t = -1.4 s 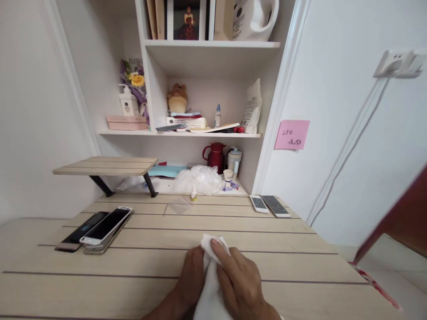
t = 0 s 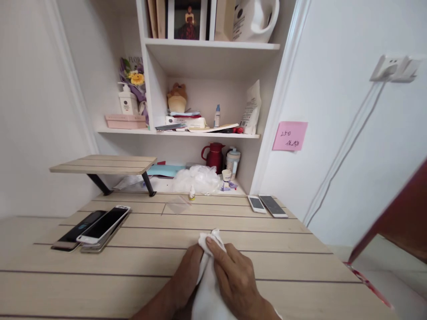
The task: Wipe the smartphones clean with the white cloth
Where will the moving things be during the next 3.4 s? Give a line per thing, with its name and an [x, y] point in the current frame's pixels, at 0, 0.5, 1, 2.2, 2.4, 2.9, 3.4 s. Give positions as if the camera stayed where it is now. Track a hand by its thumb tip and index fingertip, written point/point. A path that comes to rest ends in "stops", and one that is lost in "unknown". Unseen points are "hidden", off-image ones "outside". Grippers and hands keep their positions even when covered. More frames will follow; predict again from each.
white cloth: [209, 284] [203, 289] [196, 278] [215, 289] [201, 290] [210, 290] [213, 292]
left hand: [207, 244]/[210, 256] [208, 239]/[212, 265] [205, 239]/[203, 268] [205, 241]/[212, 249] [199, 236]/[205, 255] [205, 238]/[201, 265] [205, 241]/[205, 261]
right hand: [218, 265]/[205, 244] [214, 270]/[201, 250] [209, 273]/[197, 253] [224, 252]/[215, 230] [211, 265]/[201, 244] [220, 253]/[211, 231] [223, 251]/[215, 230]

